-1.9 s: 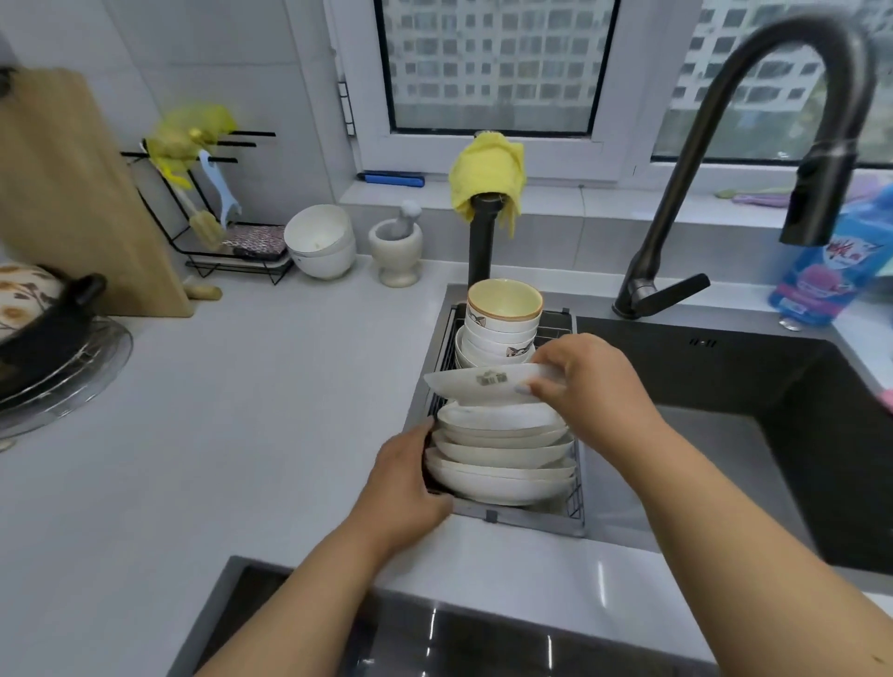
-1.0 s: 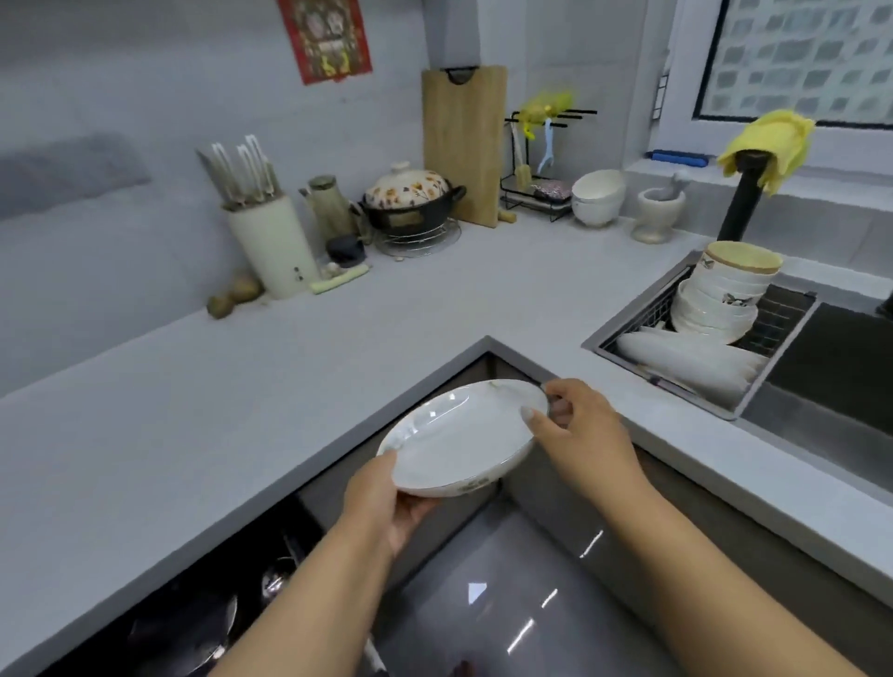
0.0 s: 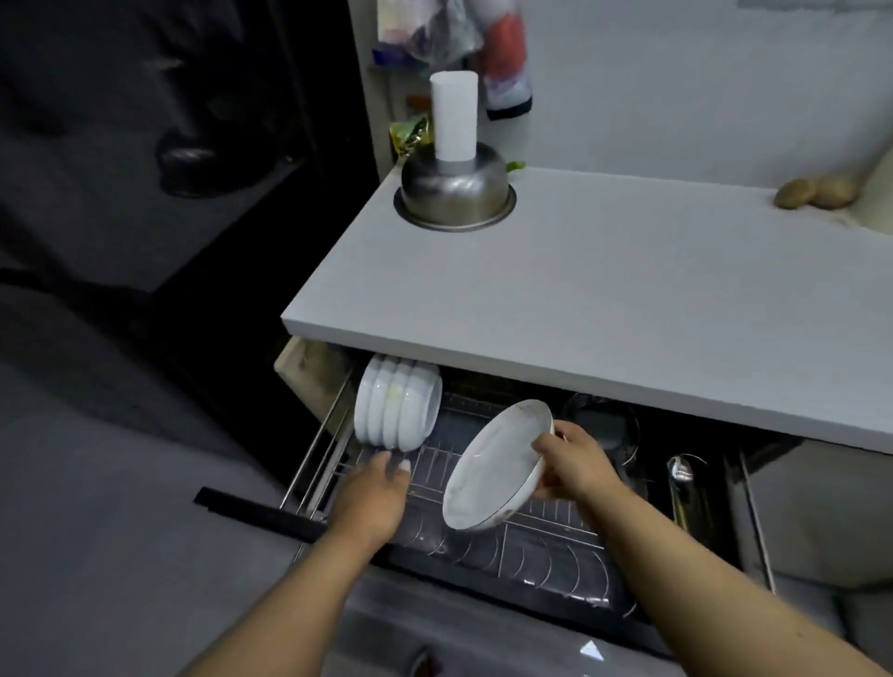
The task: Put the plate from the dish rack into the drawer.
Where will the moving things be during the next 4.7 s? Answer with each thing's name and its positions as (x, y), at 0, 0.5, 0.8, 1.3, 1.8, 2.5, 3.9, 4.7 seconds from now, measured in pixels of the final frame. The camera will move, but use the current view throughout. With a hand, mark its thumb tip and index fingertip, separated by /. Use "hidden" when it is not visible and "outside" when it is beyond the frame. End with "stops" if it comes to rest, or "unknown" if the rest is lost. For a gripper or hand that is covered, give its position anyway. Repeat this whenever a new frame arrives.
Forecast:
white plate with green motif: (497, 465) (450, 431) (451, 423) (441, 424) (435, 411) stops
left hand: (404, 459)/(400, 460) (376, 465)/(358, 431) (376, 465)/(357, 428) (374, 468)/(362, 449) (377, 465)/(361, 431) (600, 431)/(582, 404) outside outside
right hand: (540, 448)/(529, 441) (455, 407)/(467, 398) (445, 395)/(472, 392) (423, 381)/(440, 393) (422, 395)/(446, 394) (673, 441)/(673, 437) unknown

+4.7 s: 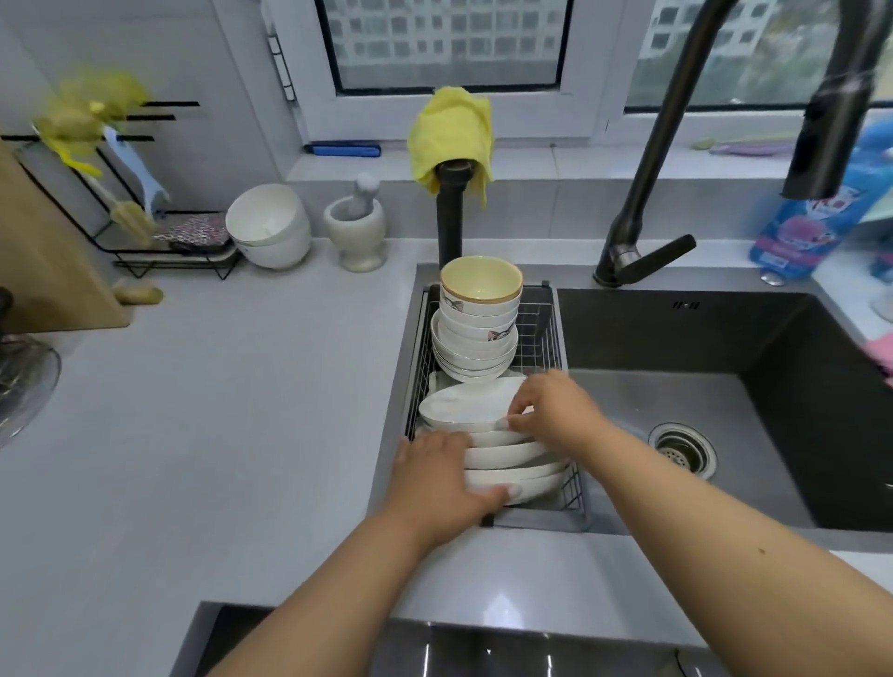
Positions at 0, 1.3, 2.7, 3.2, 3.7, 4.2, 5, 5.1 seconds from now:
white shallow plate: (479, 405) (502, 466) hidden hidden hidden hidden hidden hidden
left hand: (514, 487)/(475, 447) (413, 481)/(415, 461) unknown
right hand: (495, 420)/(510, 422) (533, 435)/(537, 414) unknown

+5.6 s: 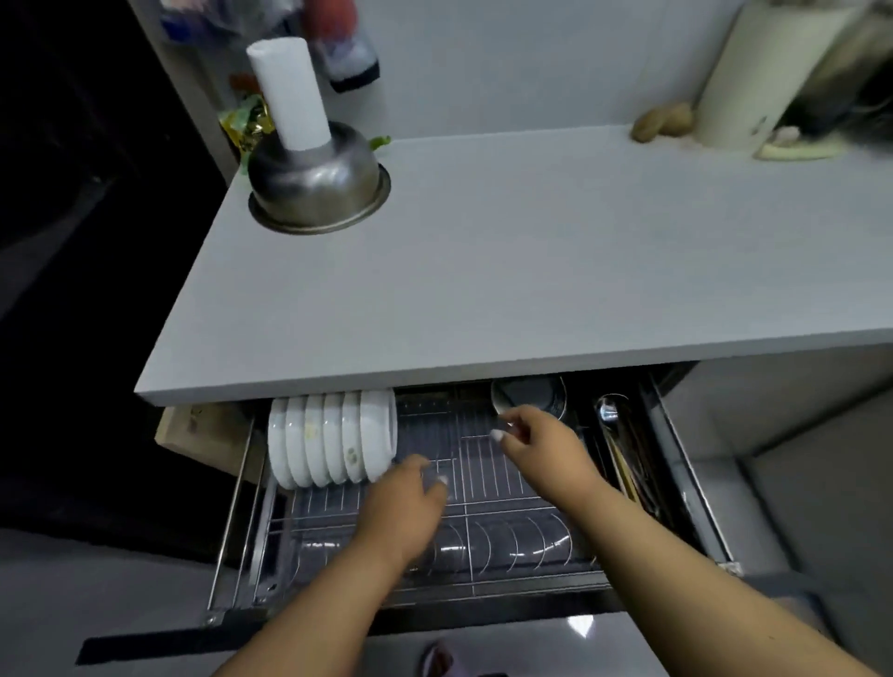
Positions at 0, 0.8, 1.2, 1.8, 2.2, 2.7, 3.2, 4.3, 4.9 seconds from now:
left hand: (443, 473)/(432, 459) outside outside outside outside outside outside outside outside
right hand: (493, 429)/(501, 416) outside outside outside outside outside outside outside outside

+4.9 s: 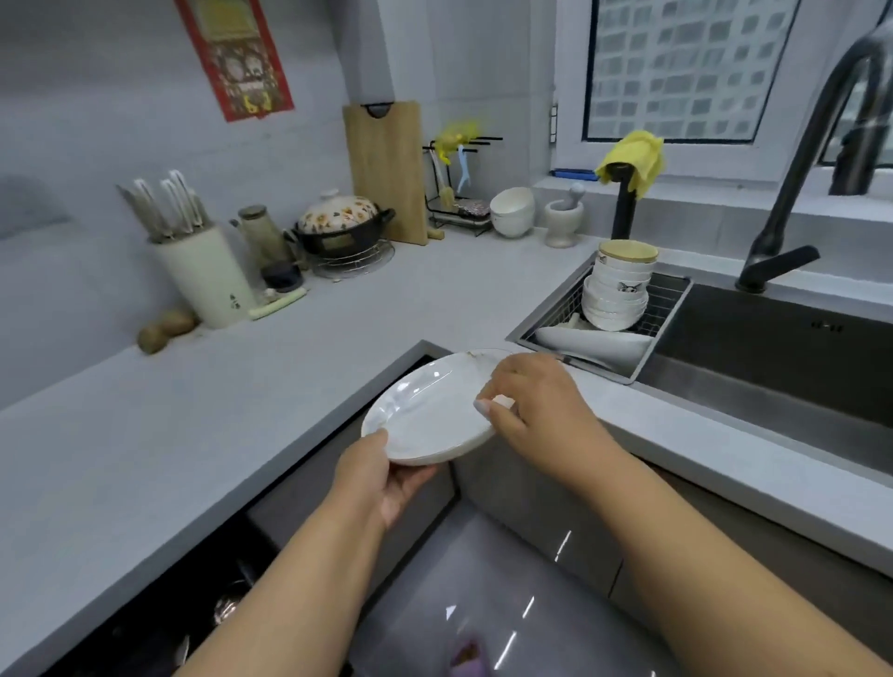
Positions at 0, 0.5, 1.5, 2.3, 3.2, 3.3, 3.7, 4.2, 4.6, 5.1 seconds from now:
white shallow plate: (438, 408) (238, 530) outside outside outside outside outside hidden hidden hidden
left hand: (396, 438)/(405, 425) (153, 594)/(195, 585) outside outside outside outside outside (327, 611)/(330, 610) (490, 511)/(480, 479) (553, 405)/(531, 370)
right hand: (476, 397)/(478, 402) (269, 497)/(270, 481) outside outside outside outside outside (384, 536)/(390, 543) (558, 458)/(557, 468) (632, 387)/(630, 402)

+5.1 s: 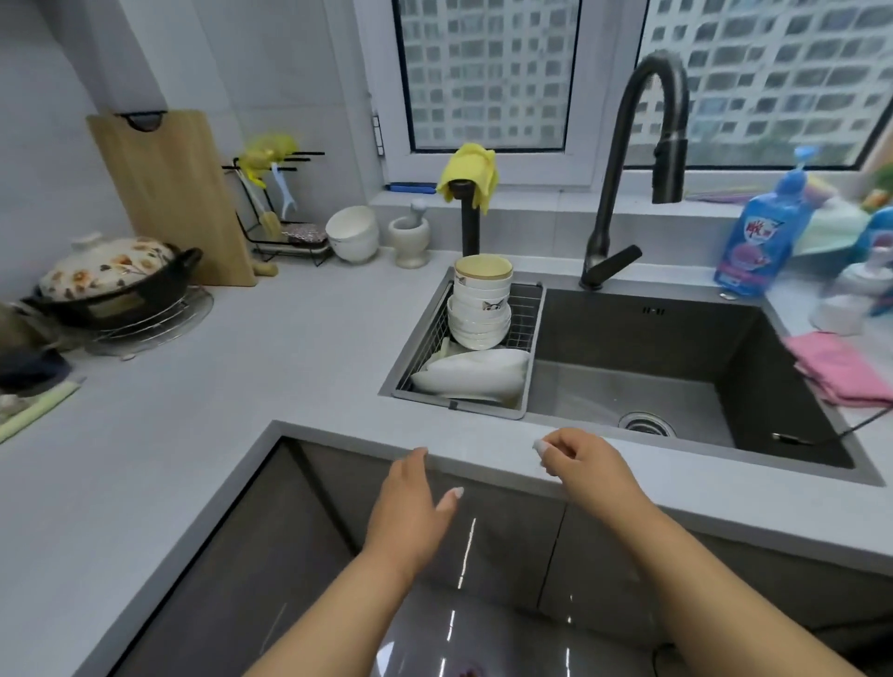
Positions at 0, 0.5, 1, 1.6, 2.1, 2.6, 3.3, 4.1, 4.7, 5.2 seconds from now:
white shallow plate: (477, 366) (477, 366) (468, 362) (461, 351) (458, 336) (467, 327) (453, 370) outside hidden hidden
left hand: (458, 480)/(421, 439) (456, 394)/(439, 361) (456, 390)/(449, 376) (457, 393)/(444, 383) (454, 393)/(445, 385) (452, 401)/(449, 369) (424, 381)/(441, 374) outside unknown
right hand: (537, 440)/(538, 456) (480, 349)/(485, 353) (471, 376)/(470, 379) (478, 346)/(480, 344) (474, 322)/(482, 326) (484, 310)/(489, 313) (495, 381)/(494, 375) outside unknown

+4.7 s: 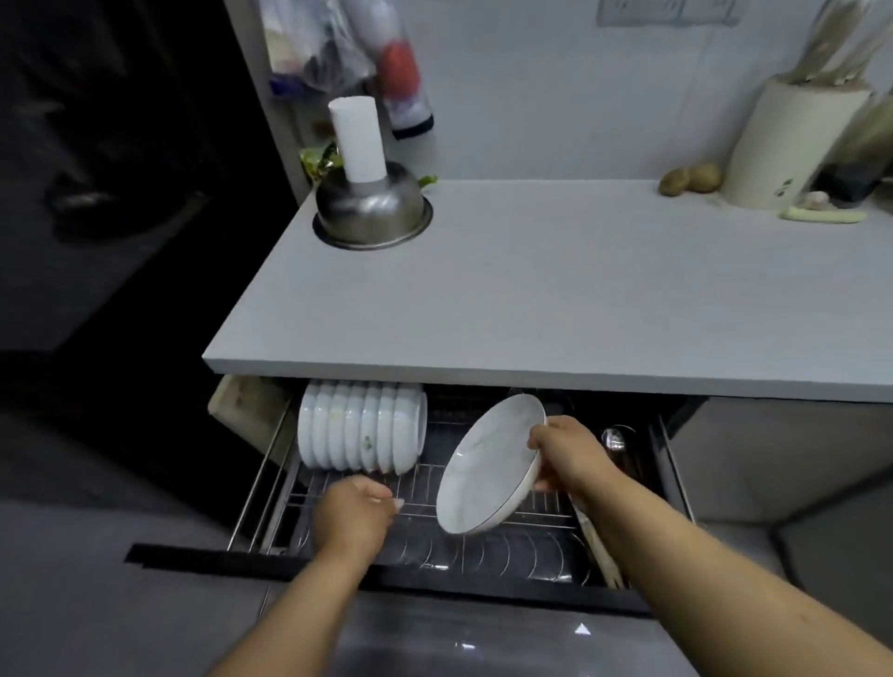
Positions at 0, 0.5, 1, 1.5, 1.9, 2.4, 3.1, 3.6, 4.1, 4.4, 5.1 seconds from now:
white shallow plate: (490, 463) (430, 437) (420, 435) (420, 432) (421, 431) (421, 431) hidden hidden hidden hidden hidden
left hand: (404, 501)/(396, 502) (352, 496)/(339, 470) (352, 499)/(341, 460) (349, 507)/(342, 468) (351, 509)/(344, 477) (506, 483)/(507, 468) outside outside outside outside outside
right hand: (532, 445)/(526, 445) (438, 415)/(453, 404) (417, 407)/(425, 418) (406, 401)/(417, 417) (414, 441)/(434, 430) (575, 458)/(577, 452) outside outside outside outside outside

